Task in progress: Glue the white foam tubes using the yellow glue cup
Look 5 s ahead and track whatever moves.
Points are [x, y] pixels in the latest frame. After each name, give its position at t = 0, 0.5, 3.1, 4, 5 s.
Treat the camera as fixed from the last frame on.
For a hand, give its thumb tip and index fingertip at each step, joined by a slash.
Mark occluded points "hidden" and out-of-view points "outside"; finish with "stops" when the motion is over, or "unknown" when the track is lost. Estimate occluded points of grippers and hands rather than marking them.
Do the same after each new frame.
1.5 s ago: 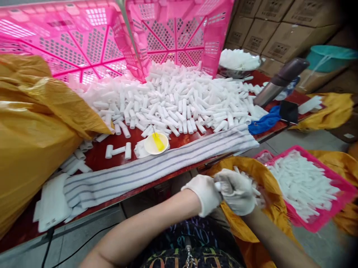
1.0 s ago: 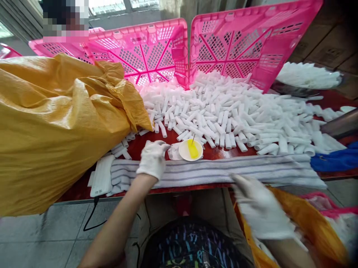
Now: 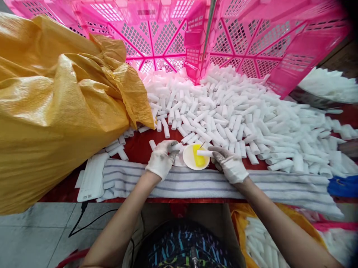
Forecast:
white foam tube: [153, 145] [153, 145] [166, 149] [180, 150] [206, 188]
white foam tube: hidden hidden hidden [206, 159] [214, 189]
left hand: [176, 151]/[176, 142] [179, 154]/[177, 147] [168, 150]/[166, 147] [182, 154]/[181, 147] [206, 170]/[206, 188]
right hand: [212, 152]/[209, 149] [207, 164]/[206, 155] unknown

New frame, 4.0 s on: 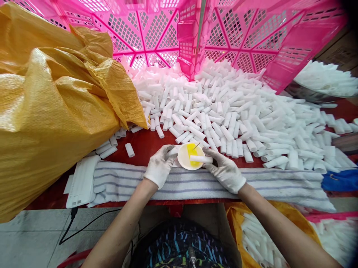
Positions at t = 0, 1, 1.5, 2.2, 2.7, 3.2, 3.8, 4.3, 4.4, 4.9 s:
white foam tube: [173, 151] [199, 189] hidden hidden hidden hidden hidden hidden hidden hidden
white foam tube: [201, 159] [208, 190] hidden hidden hidden hidden hidden hidden hidden hidden
white foam tube: [130, 150] [130, 150] [149, 149] [171, 149] [170, 153] [171, 157] [203, 190] hidden hidden hidden
white foam tube: hidden hidden hidden [203, 155] [198, 156] [198, 164] [210, 188] hidden hidden hidden
white foam tube: [109, 152] [109, 152] [109, 152] [109, 152] [109, 152] [109, 152] [109, 152] [109, 152] [120, 152] [161, 150]
left hand: [175, 154]/[175, 147] [200, 171]/[201, 189] [128, 158]/[135, 151] [170, 153]/[172, 144] [174, 156]/[171, 150] [177, 160]/[174, 153] [204, 176]/[203, 187] [149, 158]/[149, 149] [127, 155]/[127, 146] [163, 151]/[161, 147]
right hand: [203, 162]/[201, 154] [210, 184]/[215, 192] unknown

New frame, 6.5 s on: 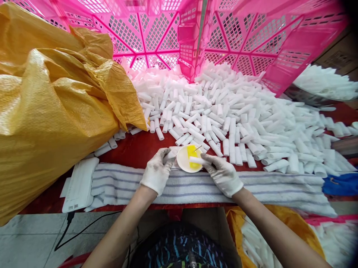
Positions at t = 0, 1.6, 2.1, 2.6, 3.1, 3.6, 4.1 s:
white foam tube: [160, 134] [161, 136] [164, 146] [172, 153] [172, 155] [185, 173] [203, 202]
white foam tube: hidden hidden hidden [198, 158] [199, 161] [207, 174] [219, 203]
left hand: [174, 157]/[172, 151] [160, 140]/[166, 137] [166, 147]/[165, 142] [175, 155]/[173, 150] [175, 160]/[174, 151] [190, 177]/[186, 168] [205, 179]/[202, 202]

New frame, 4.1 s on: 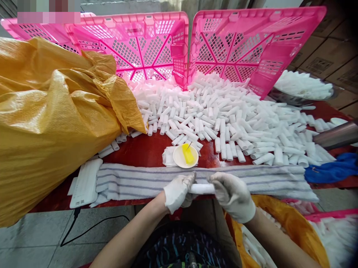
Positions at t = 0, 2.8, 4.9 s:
left hand: [196, 169]/[194, 191] [169, 140]/[168, 140] [183, 132]/[180, 129]
right hand: [211, 179]/[211, 185] [197, 160]/[195, 154] [191, 132]/[191, 130]

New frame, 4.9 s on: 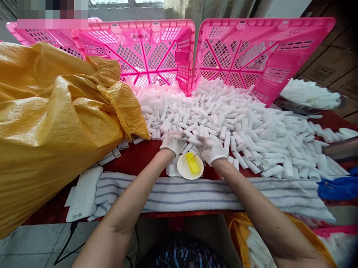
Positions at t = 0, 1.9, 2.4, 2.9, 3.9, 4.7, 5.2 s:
white foam tube: hidden [160, 152] [171, 161] [188, 180] hidden hidden hidden
white foam tube: hidden [197, 166] [199, 167] [207, 179] hidden hidden hidden
white foam tube: hidden hidden hidden hidden [161, 140] [206, 191] [211, 196]
left hand: [187, 140]/[184, 136] [162, 154]/[159, 150] [173, 163]/[171, 160] [194, 185]/[191, 176] [169, 143]/[168, 140] [211, 198]/[209, 178] [217, 201]/[217, 187]
right hand: [196, 141]/[196, 138] [203, 170]/[199, 163] [202, 171]/[201, 163] [214, 173]/[210, 172] unknown

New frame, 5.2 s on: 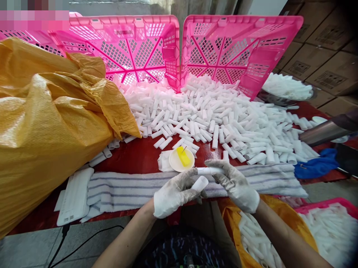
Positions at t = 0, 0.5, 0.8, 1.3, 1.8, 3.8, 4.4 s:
thin glue stick: [185, 148] [185, 148] [185, 148] [185, 148] [185, 148] [186, 152] [193, 152]
white foam tube: [199, 185] [164, 154] [165, 153] [165, 155] [174, 162] hidden hidden
white foam tube: [209, 170] [188, 153] [187, 157] [189, 159] [196, 162] hidden hidden
left hand: [204, 188]/[206, 176] [166, 156]/[164, 151] [168, 155]/[167, 153] [167, 158]/[165, 154] [178, 163]/[175, 157] [185, 175]/[178, 151] [184, 175]/[177, 151]
right hand: [214, 173]/[207, 165] [192, 151]/[191, 150] [192, 158]/[189, 154] [194, 161]/[192, 155] [204, 159]/[202, 155] [189, 147]/[187, 148] [200, 140]/[198, 145]

